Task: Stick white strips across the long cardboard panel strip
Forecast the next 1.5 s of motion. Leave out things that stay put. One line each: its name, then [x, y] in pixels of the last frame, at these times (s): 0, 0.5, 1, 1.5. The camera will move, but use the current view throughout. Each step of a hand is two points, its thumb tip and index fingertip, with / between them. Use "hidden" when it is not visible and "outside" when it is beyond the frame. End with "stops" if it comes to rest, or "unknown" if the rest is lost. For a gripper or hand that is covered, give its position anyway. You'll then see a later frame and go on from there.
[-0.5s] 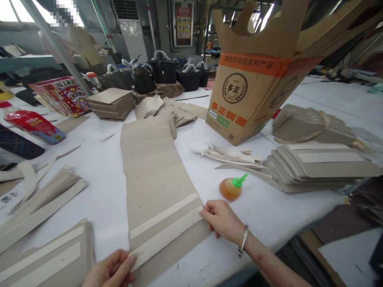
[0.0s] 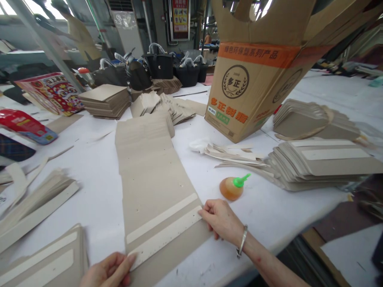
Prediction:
right hand: [201, 212]/[205, 219] [199, 211]/[204, 219] [194, 212]/[203, 223] [193, 213]/[202, 224]

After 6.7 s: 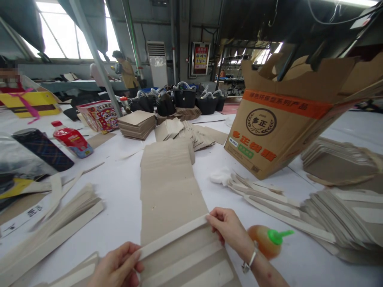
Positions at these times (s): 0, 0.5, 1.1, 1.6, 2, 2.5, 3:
narrow white strip: [174, 236] [173, 216] stops
left hand: [146, 242]/[142, 257] [147, 226]/[141, 238] [148, 222]/[141, 239] [148, 222]/[141, 239] [144, 226]/[141, 235] [149, 223]/[142, 239] [149, 225]/[142, 239]
right hand: [207, 215]/[210, 225] [200, 202]/[204, 214] [202, 203]/[205, 212] [202, 203]/[205, 211] [199, 204]/[204, 214] [203, 204]/[204, 210] [204, 204]/[205, 210]

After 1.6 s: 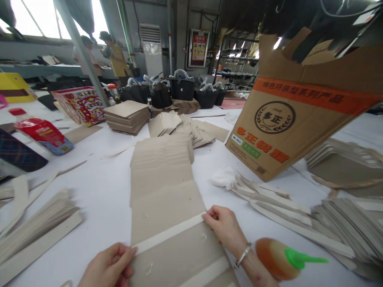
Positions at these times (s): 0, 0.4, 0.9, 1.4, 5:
wide white strip: [39, 248] [39, 248] [39, 248] [39, 248] [177, 270]
right hand: [206, 213]/[209, 223] [203, 214]/[208, 226] [207, 214]/[209, 222] [208, 214]/[211, 223] [218, 240]/[222, 250]

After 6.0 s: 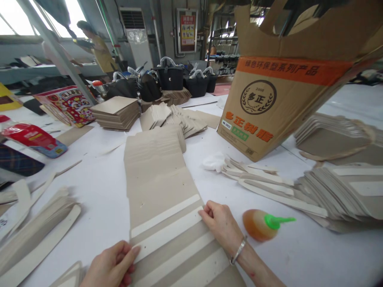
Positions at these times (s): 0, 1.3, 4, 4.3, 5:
wide white strip: [47, 246] [47, 246] [12, 247] [156, 254] [158, 196]
left hand: [141, 243]/[132, 265] [133, 249]/[130, 263] [19, 246]/[40, 240] [130, 275]/[137, 271] [134, 203]/[127, 215]
right hand: [202, 209]/[206, 220] [197, 212]/[204, 222] [188, 236]/[186, 217] [165, 246]/[171, 253] [188, 181]/[189, 185]

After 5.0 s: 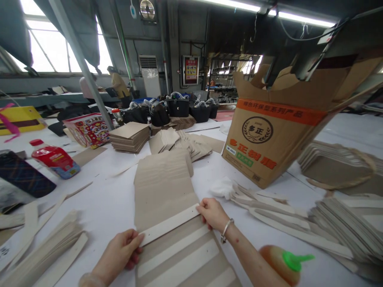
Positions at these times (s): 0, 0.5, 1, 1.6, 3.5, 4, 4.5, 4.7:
narrow white strip: hidden hidden hidden hidden [272, 215] [233, 229] [169, 251] [167, 225]
left hand: [148, 231]/[138, 246] [148, 231]/[139, 248] [143, 233]/[138, 244] [140, 236]/[137, 243] unknown
right hand: [198, 208]/[201, 213] [200, 208]/[201, 214] [196, 207]/[200, 216] [193, 208]/[198, 216] [283, 222]/[282, 228] unknown

